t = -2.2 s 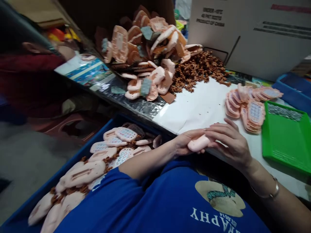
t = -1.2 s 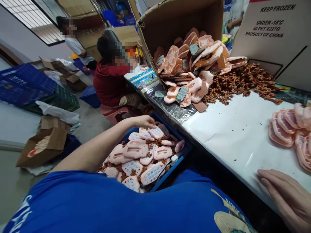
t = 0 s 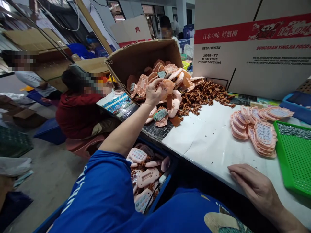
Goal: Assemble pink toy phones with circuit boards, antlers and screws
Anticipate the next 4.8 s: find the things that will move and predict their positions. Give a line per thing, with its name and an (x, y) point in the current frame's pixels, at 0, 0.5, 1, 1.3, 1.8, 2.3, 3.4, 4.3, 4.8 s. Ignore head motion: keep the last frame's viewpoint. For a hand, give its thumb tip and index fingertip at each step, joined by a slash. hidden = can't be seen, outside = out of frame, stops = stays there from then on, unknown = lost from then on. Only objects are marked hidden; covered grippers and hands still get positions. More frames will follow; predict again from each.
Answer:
pink toy phone back shell: (166, 87) (219, 116) (236, 148) (239, 154) (239, 159) (239, 161) (232, 160) (235, 163) (238, 165)
green and brown circuit board: (170, 102) (222, 139) (240, 161) (240, 165) (236, 165) (236, 165) (254, 188) (228, 147) (231, 148)
left hand: (162, 85)/(165, 81) (212, 107)/(224, 102) (232, 137)/(246, 134) (236, 144)/(252, 147) (233, 150)/(237, 149) (236, 156)/(240, 154) (236, 196)/(246, 199) (224, 148)/(222, 145) (227, 150)/(225, 146)
right hand: (236, 176)/(229, 171) (228, 156)/(227, 136) (245, 161)/(240, 160) (264, 182)/(257, 178) (257, 186)/(255, 181) (251, 168)/(249, 165) (251, 167)/(250, 169) (250, 166)/(248, 164) (251, 168)/(248, 172)

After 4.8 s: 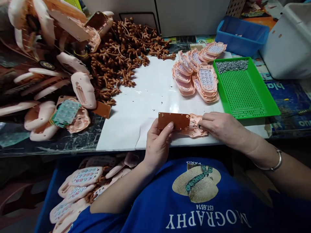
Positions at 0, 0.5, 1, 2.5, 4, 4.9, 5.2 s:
pink toy phone back shell: (193, 127) (193, 127) (186, 126) (196, 124) (196, 125) (198, 128) (199, 128)
green and brown circuit board: (174, 122) (176, 124) (208, 118) (216, 142) (206, 114) (201, 115) (200, 116)
left hand: (174, 123)/(173, 117) (175, 122)/(178, 117) (196, 131)/(200, 120) (200, 127)/(199, 126) (198, 129)/(198, 128) stops
right hand: (203, 123)/(202, 128) (205, 124)/(200, 121) (201, 123)/(198, 119) (214, 141)/(210, 139) (208, 114)/(203, 106) (204, 114)/(200, 101) (203, 115)/(196, 102)

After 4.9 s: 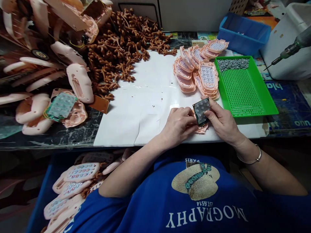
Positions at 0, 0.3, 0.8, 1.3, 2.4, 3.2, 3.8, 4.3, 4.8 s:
pink toy phone back shell: (197, 125) (198, 126) (198, 126) (198, 126) (189, 125) (185, 125) (186, 128) (193, 123) (197, 126)
green and brown circuit board: (202, 111) (201, 112) (200, 112) (200, 112) (193, 116) (185, 124) (187, 128) (191, 126) (194, 124)
left hand: (198, 125)/(198, 124) (197, 126)/(198, 124) (199, 125)/(200, 124) (198, 125)/(200, 124) (184, 131)/(185, 109) (189, 135)/(177, 102) (191, 138)/(179, 107) (196, 140)/(195, 132) (189, 134)/(196, 129)
right hand: (204, 111)/(201, 98) (203, 112)/(196, 98) (203, 110)/(195, 98) (202, 110)/(194, 99) (193, 112)/(188, 111) (191, 133)/(186, 120) (193, 134)/(189, 124) (191, 132)/(190, 127) unknown

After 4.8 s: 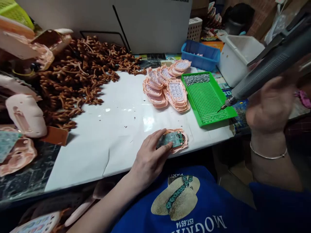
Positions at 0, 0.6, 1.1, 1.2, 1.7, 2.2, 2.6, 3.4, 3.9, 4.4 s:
pink toy phone back shell: (173, 140) (185, 137) (185, 138) (185, 138) (186, 137) (186, 137) (187, 137) stops
green and brown circuit board: (170, 140) (182, 136) (184, 137) (184, 137) (185, 137) (186, 136) (187, 136) (188, 137) stops
gray electric screwdriver: hidden (273, 66) (257, 67) (257, 69) (258, 68) (247, 86) (239, 89) (241, 75) (247, 82) (244, 90)
left hand: (167, 150)/(173, 144) (179, 146)/(183, 146) (177, 148)/(183, 149) (178, 148)/(182, 149) (178, 148)/(183, 150) (179, 150)/(187, 147) (180, 150)/(186, 147) (180, 148)/(185, 147) (181, 147)/(183, 147) (189, 149)/(185, 148)

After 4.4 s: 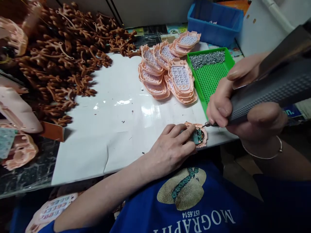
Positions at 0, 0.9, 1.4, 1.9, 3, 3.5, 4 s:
gray electric screwdriver: (294, 76) (277, 94) (287, 83) (287, 67) (287, 67) (287, 67) hidden
left hand: (194, 149)/(189, 147) (191, 147)/(190, 143) (191, 144)/(188, 142) (191, 145)/(188, 143) (189, 147)/(190, 147) (188, 147)/(190, 148) (187, 144)/(187, 147)

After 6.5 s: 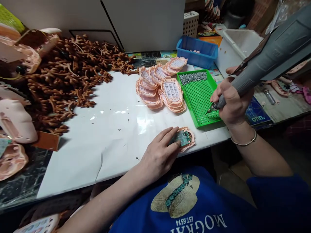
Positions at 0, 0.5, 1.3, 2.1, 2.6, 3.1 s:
pink toy phone back shell: (181, 139) (182, 140) (180, 142) (172, 146) (173, 147) (175, 147)
green and brown circuit board: (181, 138) (183, 138) (179, 141) (170, 145) stops
gray electric screwdriver: (270, 60) (261, 63) (231, 117) hidden hidden (213, 110)
left hand: (176, 148)/(180, 147) (177, 149)/(182, 146) (180, 149)/(180, 130) (172, 157)/(172, 136) (173, 156)/(174, 141) (172, 155)/(174, 142)
right hand: (222, 84)/(228, 74) (218, 85)/(225, 76) (190, 140)/(199, 109) unknown

